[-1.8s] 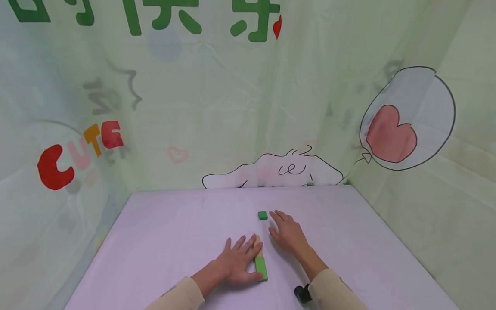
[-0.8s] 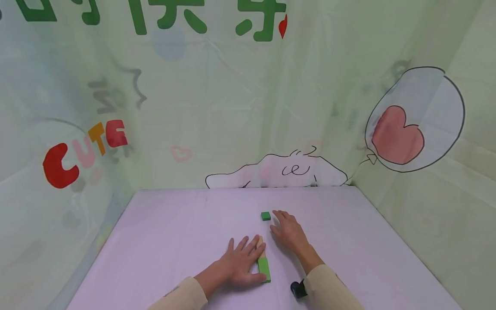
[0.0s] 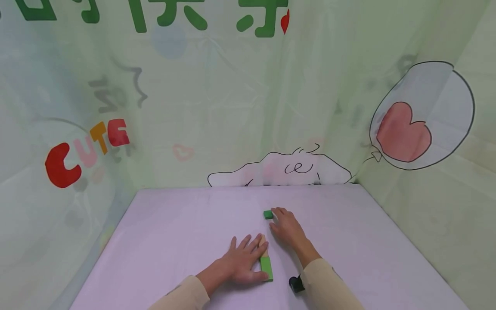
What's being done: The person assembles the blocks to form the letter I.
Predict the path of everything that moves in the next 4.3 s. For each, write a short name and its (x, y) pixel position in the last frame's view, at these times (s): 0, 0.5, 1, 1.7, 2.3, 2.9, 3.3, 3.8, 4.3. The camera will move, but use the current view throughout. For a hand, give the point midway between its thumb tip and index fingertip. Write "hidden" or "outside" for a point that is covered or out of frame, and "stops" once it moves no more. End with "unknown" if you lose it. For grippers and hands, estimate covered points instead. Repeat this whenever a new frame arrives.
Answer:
small dark green square block: (268, 214) (268, 214) (268, 215) (267, 214) (267, 214) (268, 214) (264, 214) (260, 218) (260, 223)
right hand: (283, 217) (281, 216) (280, 215) (279, 212) (279, 213) (279, 214) (275, 213) (272, 218) (272, 223)

